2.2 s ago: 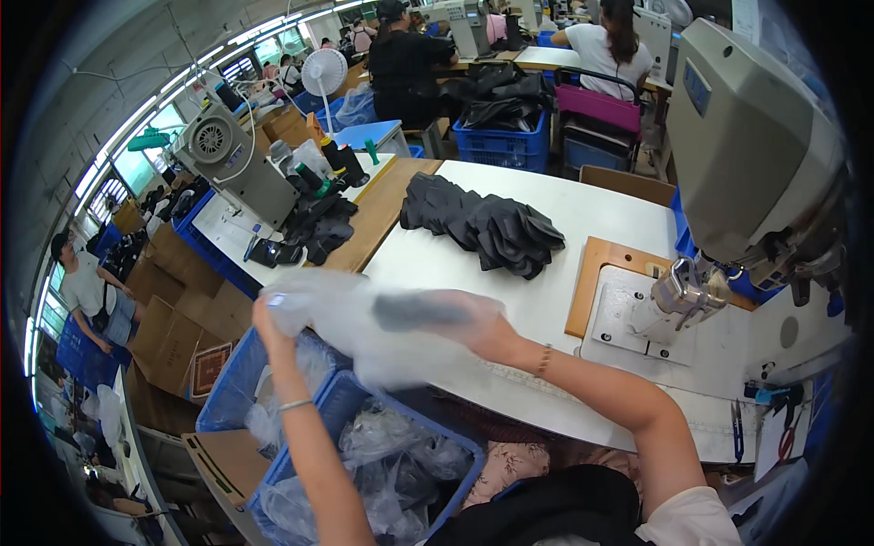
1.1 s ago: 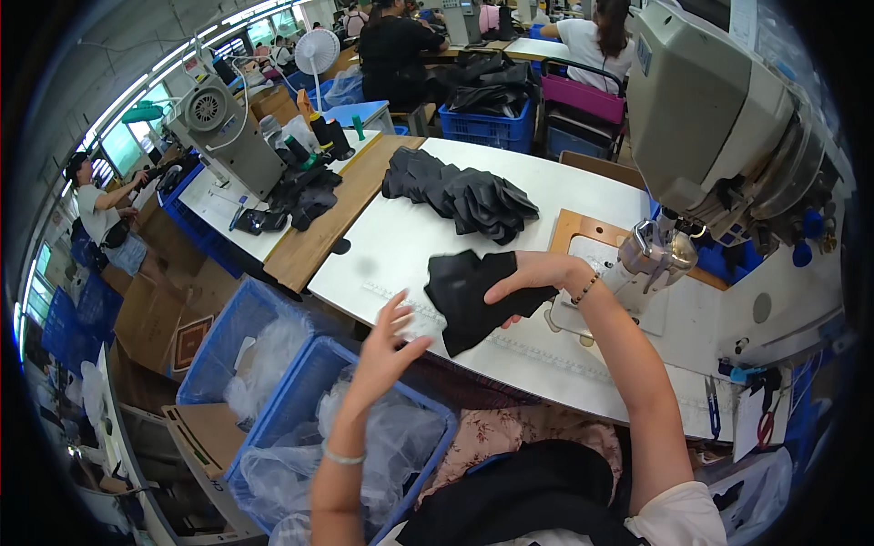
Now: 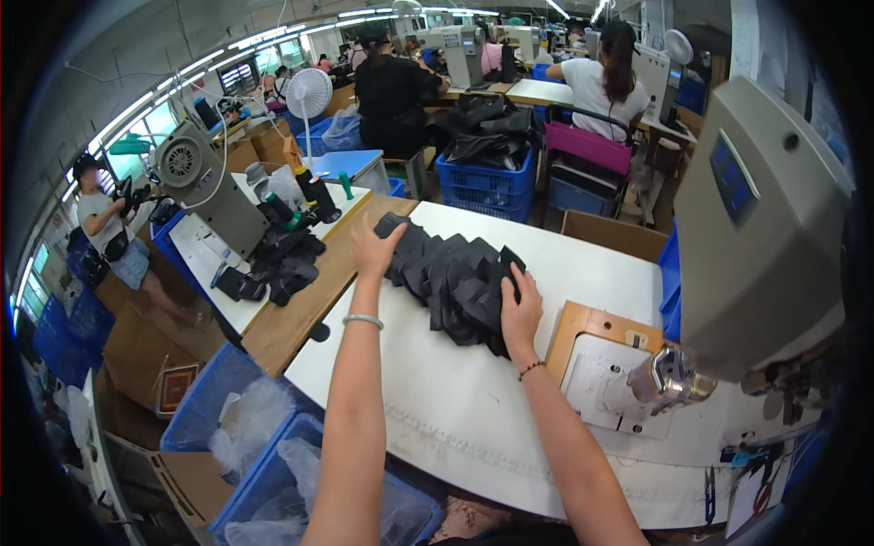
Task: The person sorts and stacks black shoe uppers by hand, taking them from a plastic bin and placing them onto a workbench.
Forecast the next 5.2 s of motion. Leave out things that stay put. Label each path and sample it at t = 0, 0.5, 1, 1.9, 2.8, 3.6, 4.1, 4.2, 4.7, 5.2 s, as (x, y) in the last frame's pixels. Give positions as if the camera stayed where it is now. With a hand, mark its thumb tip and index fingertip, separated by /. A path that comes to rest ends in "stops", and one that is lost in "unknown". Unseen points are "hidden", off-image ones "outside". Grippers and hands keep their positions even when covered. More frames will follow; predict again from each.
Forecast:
clear plastic bag: (306, 471) (306, 471) (306, 471) (243, 513) (281, 516) stops
long pile of black shoe uppers: (444, 277) (413, 274) (389, 307) stops
large clear plastic bag: hidden hidden outside outside (309, 535) (318, 539) (318, 538) (315, 538) (339, 504) (352, 513)
left hand: (397, 227)/(369, 216) (342, 264)/(323, 247) (313, 535)/(301, 518) outside (256, 508)/(260, 512) (263, 528)/(260, 511) (254, 526)/(245, 505) (249, 523)/(243, 503) (300, 502)/(305, 504) (318, 501)/(329, 493)
right hand: (505, 281)/(513, 266) (468, 259)/(471, 251) (369, 369)/(364, 352) (284, 522)/(262, 523) (339, 531)/(326, 520) (285, 529)/(279, 522) (318, 534)/(314, 528) (323, 532)/(319, 526) (338, 524)/(324, 518) (346, 526)/(303, 510)

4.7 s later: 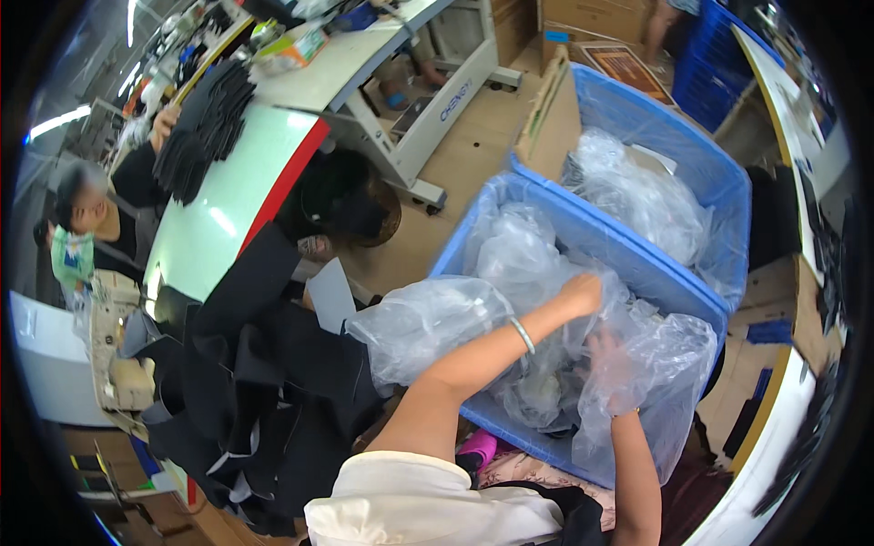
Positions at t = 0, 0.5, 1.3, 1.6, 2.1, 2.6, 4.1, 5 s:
large clear plastic bag: (628, 369) (623, 388) (588, 392) (585, 380) (582, 374) (655, 385) hidden hidden
stack of black shoe uppers: hidden hidden hidden hidden (583, 371) (630, 389) (732, 514) (724, 513)
left hand: (597, 291)/(590, 291) (608, 319)/(611, 321) (567, 366)/(587, 355) (566, 343)/(579, 331) (572, 333)/(597, 322) (676, 364)/(686, 352) (743, 518)/(742, 507) (734, 520)/(746, 496)
right hand: (591, 358)/(593, 336) (592, 372)/(613, 322) (579, 365)/(576, 338) (578, 365)/(586, 340) (601, 359)/(598, 332) (643, 415)/(653, 375) (711, 531)/(723, 530) (737, 536)/(746, 518)

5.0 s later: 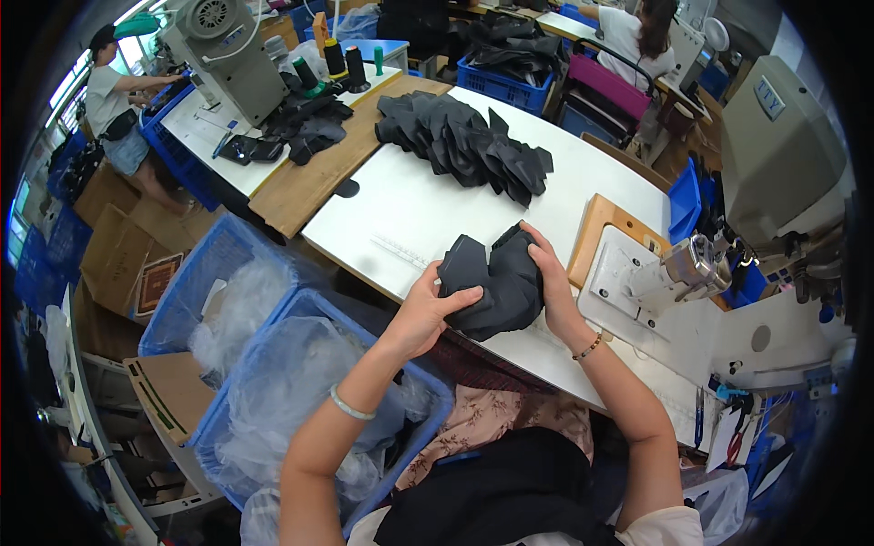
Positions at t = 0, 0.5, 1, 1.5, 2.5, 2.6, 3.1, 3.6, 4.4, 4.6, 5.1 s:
large clear plastic bag: (307, 403) (307, 403) (307, 403) (307, 403) (307, 403) (307, 403) (324, 432) (341, 408) (362, 438) (364, 436) (374, 437)
stack of black shoe uppers: (492, 284) (437, 250) (434, 228) (399, 222) (383, 187) (393, 197) stops
stack of black shoe uppers: hidden hidden hidden hidden hidden hidden hidden (383, 409) (367, 420) (367, 419) (370, 409)
left hand: (479, 289)/(466, 261) (407, 244)/(406, 215) (405, 191)/(414, 167) (383, 180)/(394, 183) (423, 213)/(432, 200) (389, 212)/(407, 192) (362, 478)/(360, 481) (335, 440)/(337, 438) (370, 433)/(358, 410) (372, 433)/(358, 411) (364, 434)/(349, 414)
right hand: (529, 250)/(519, 229) (482, 232)/(486, 210) (455, 227)/(477, 222) (421, 239)/(455, 225) (448, 251)/(454, 216) (446, 252)/(449, 219) (381, 433)/(382, 432) (373, 399)/(387, 392) (359, 420)/(364, 390) (356, 416)/(373, 385) (359, 426)/(371, 395)

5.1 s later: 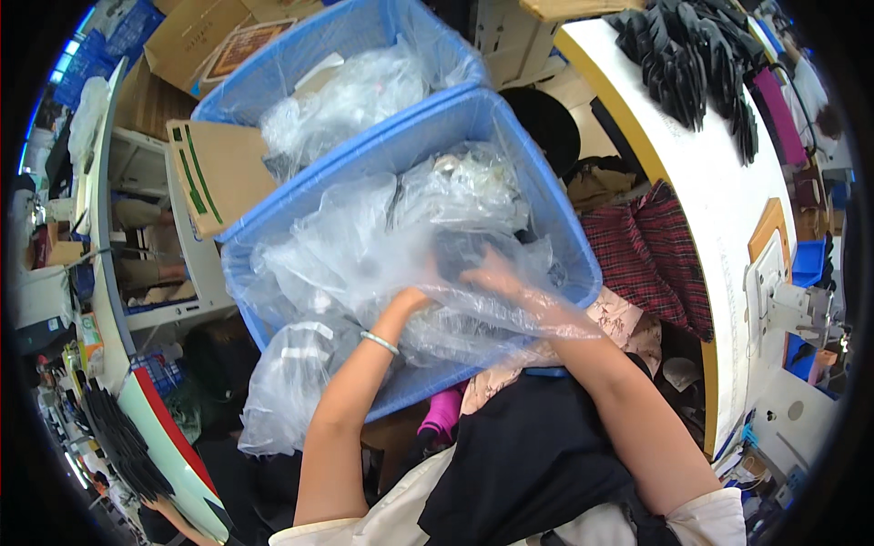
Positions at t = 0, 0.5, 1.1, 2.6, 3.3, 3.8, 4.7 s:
large clear plastic bag: (464, 293) (393, 245) (416, 219) (416, 219) (439, 286) (436, 274) (464, 291)
stack of black shoe uppers: (471, 259) (488, 249) (713, 167) (715, 138) (716, 145) stops
stack of black shoe uppers: hidden hidden hidden hidden (428, 284) (443, 278) (481, 286)
left hand: (450, 285)/(440, 254) (373, 187)/(379, 177) (694, 214)/(657, 153) (747, 84)/(741, 74) (394, 288)/(396, 281) (403, 281)/(412, 274) (442, 288)/(442, 288)
right hand: (456, 275)/(476, 244) (514, 295)/(529, 213) (735, 195)/(729, 176) (689, 197)/(729, 170) (455, 296)/(447, 287) (435, 256)/(427, 238) (488, 297)/(478, 277)

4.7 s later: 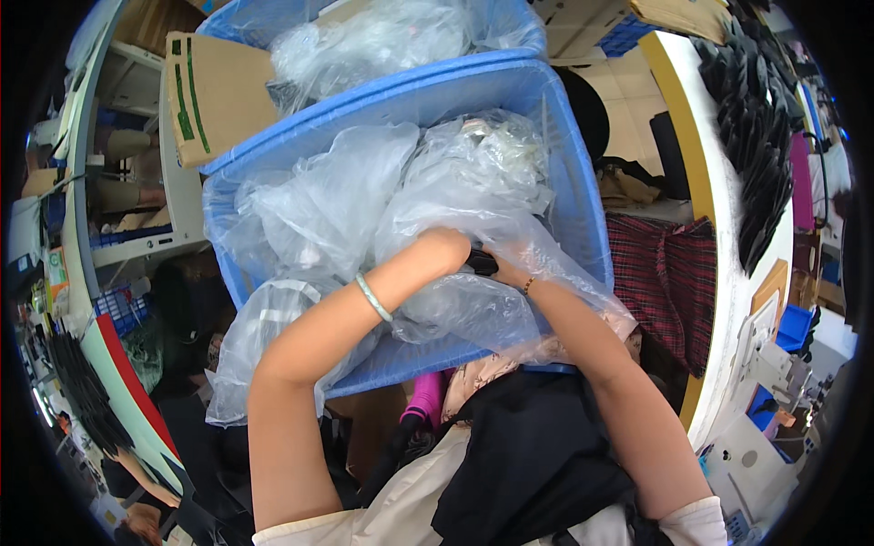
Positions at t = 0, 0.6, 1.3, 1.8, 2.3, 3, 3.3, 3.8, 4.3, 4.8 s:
large clear plastic bag: (471, 266) (494, 285) (486, 235) (505, 238) stops
stack of black shoe uppers: (481, 259) (645, 216) (755, 310) (751, 322) (749, 329) (741, 337) (736, 332) (739, 338) (743, 348) (743, 348)
single black shoe upper: hidden hidden (482, 244) (440, 180) (722, 302) (752, 333) (734, 328) (737, 341) (742, 368) (736, 408)
left hand: (449, 259)/(448, 258) (476, 233)/(462, 216) (480, 255)/(459, 248) (436, 177)/(430, 173) (720, 302)/(726, 272) (758, 321)/(753, 315) (744, 321)/(751, 305) (736, 320)/(746, 306) (738, 296)/(739, 290) (743, 368)/(759, 346)
right hand: (486, 273)/(479, 250) (648, 231)/(638, 201) (768, 321)/(766, 297) (757, 329)/(754, 312) (754, 336)/(753, 317) (745, 340)/(743, 313) (737, 333)/(734, 308) (736, 357)/(740, 363) (746, 391)/(743, 389) (762, 373)/(756, 369)

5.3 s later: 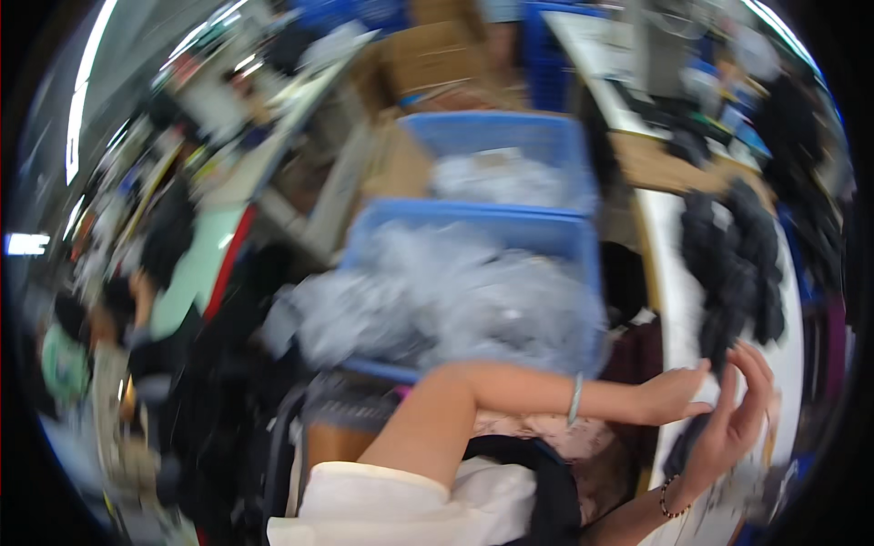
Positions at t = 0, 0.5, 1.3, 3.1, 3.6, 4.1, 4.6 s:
bunch of large black and grey fabric panels: (205, 396) (211, 423) (225, 423) (269, 442) (238, 449) (259, 455) (262, 462)
left hand: (692, 401)/(691, 357) (272, 414)/(254, 412) (340, 422)/(335, 424) (360, 453)/(359, 450) (253, 375)/(237, 376) (293, 424)/(291, 425) (327, 425)/(328, 430)
right hand: (722, 372)/(729, 348) (320, 426)/(301, 373) (290, 450)/(290, 419) (298, 445)/(297, 417) (278, 454)/(280, 429) stops

